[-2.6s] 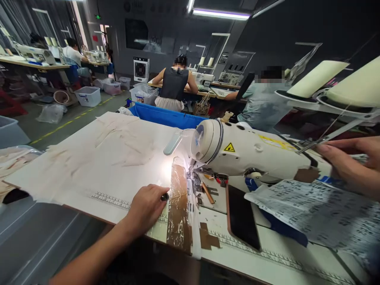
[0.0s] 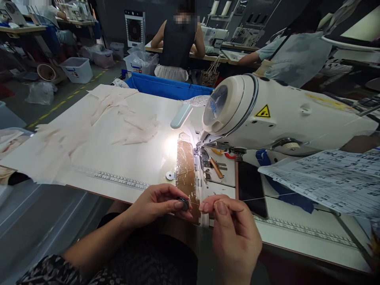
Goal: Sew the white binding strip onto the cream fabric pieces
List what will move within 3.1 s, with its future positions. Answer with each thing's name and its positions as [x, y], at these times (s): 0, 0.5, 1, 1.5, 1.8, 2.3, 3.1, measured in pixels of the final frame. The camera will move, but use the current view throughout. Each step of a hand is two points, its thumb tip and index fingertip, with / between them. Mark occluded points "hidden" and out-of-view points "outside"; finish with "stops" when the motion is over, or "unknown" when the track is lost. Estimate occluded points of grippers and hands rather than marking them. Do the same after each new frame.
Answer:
dark metal bobbin case: [183, 204] [176, 194] [171, 200] [172, 212] [162, 250] [172, 242] [173, 245]
left hand: [184, 204]/[186, 200] [177, 197]/[182, 188] [173, 204]/[177, 196] [172, 213]/[179, 207] [152, 245]/[176, 237] [170, 247]/[175, 236] [170, 246]/[173, 239]
right hand: [220, 202]/[214, 209] [182, 218]/[177, 230] [226, 211]/[224, 214] [229, 225]/[230, 212] [195, 237]/[190, 239] [232, 233]/[223, 257] unknown

